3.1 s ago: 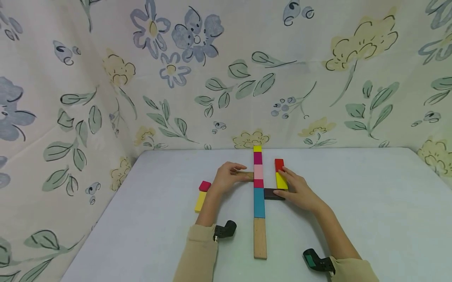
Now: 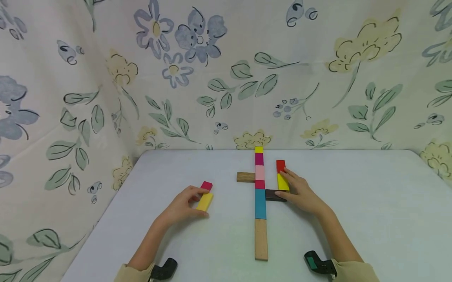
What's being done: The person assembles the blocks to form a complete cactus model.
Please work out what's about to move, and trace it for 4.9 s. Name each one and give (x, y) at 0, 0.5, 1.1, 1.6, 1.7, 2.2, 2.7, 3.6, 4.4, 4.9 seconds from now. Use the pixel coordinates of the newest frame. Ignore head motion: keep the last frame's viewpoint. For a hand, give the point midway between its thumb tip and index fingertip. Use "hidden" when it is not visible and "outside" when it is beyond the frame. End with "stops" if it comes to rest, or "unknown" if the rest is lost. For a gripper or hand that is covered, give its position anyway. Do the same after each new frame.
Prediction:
pale yellow rectangular block: (205, 202) (204, 204) (207, 202) (208, 201) (208, 200) (215, 190) (221, 180) (229, 165) (235, 158) (235, 158)
left hand: (208, 205) (207, 207) (208, 206) (209, 204) (210, 202) (217, 192) (223, 182) (231, 164) (236, 157) (236, 157)

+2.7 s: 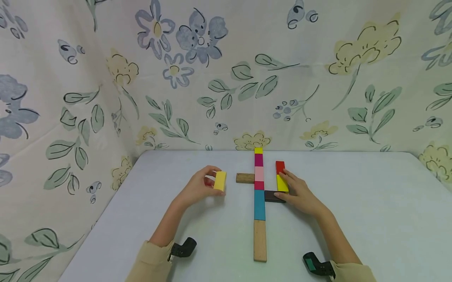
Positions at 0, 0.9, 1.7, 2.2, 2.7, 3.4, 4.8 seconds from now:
pale yellow rectangular block: (220, 181) (229, 165) (235, 159) (235, 159) (233, 160) (233, 162) (238, 165)
left hand: (223, 183) (231, 165) (236, 158) (236, 158) (235, 159) (231, 161) (237, 163)

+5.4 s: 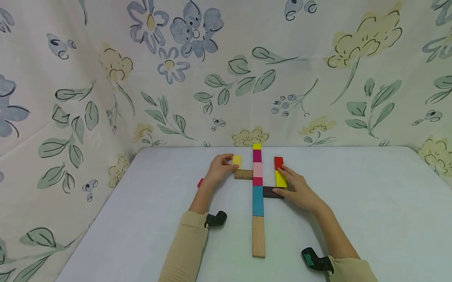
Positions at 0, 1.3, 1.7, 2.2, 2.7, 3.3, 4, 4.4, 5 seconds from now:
small crimson cube block: (201, 183) (201, 183) (201, 183) (201, 183) (201, 183) (204, 184) (203, 180) (203, 175) (208, 168)
left hand: (235, 161) (217, 152) (207, 159) (203, 171) (206, 180) (206, 184) (204, 181) (204, 175) (209, 167)

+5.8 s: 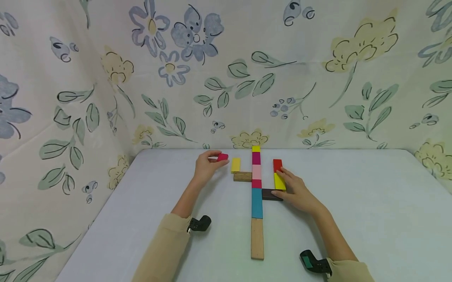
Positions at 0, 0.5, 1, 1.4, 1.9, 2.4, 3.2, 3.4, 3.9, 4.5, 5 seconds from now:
small crimson cube block: (222, 157) (231, 155) (235, 154) (236, 151) (235, 152) stops
left hand: (224, 157) (232, 153) (236, 152) (237, 149) (237, 151) stops

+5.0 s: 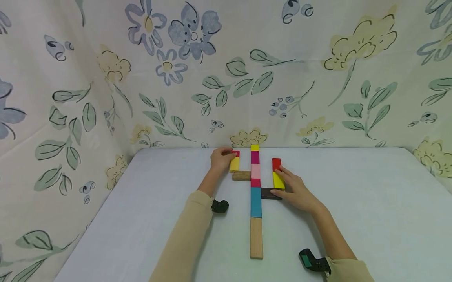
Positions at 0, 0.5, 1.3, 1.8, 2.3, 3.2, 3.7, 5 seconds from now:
left hand: (233, 152) (232, 153) (232, 153) (231, 154) (231, 154) (230, 154) (231, 154) (201, 155)

